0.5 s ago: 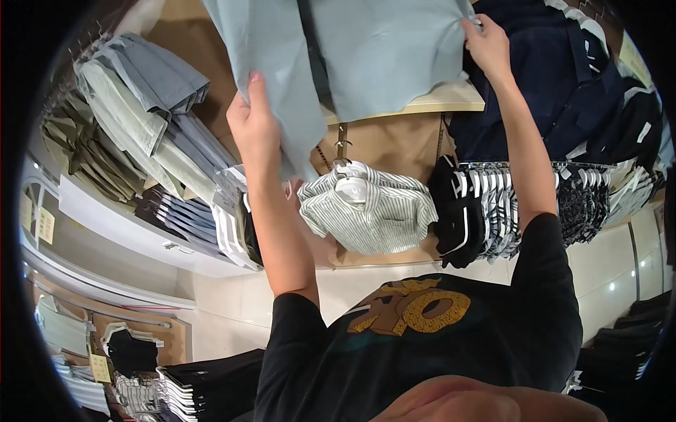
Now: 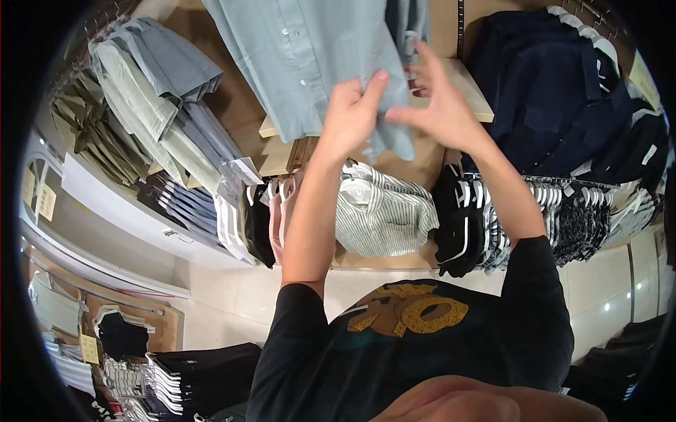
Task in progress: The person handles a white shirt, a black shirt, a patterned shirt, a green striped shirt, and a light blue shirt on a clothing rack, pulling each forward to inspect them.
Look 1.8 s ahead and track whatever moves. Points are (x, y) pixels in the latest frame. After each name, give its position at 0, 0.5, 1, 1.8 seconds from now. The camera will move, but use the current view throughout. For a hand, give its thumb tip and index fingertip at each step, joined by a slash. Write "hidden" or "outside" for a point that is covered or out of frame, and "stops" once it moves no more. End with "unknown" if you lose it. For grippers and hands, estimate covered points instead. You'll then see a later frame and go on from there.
light blue button-up shirt: (322, 61) (356, 92) (361, 106) (361, 106)
green striped shirt on hanger: (380, 222) (380, 222) (350, 212) (336, 211)
left hand: (383, 72)/(388, 90) (325, 146)/(332, 141) (340, 168)/(344, 165) (338, 189)/(339, 196)
right hand: (392, 103)/(419, 43) (453, 101)/(463, 86) (368, 174)/(369, 162) (372, 192)/(377, 194)

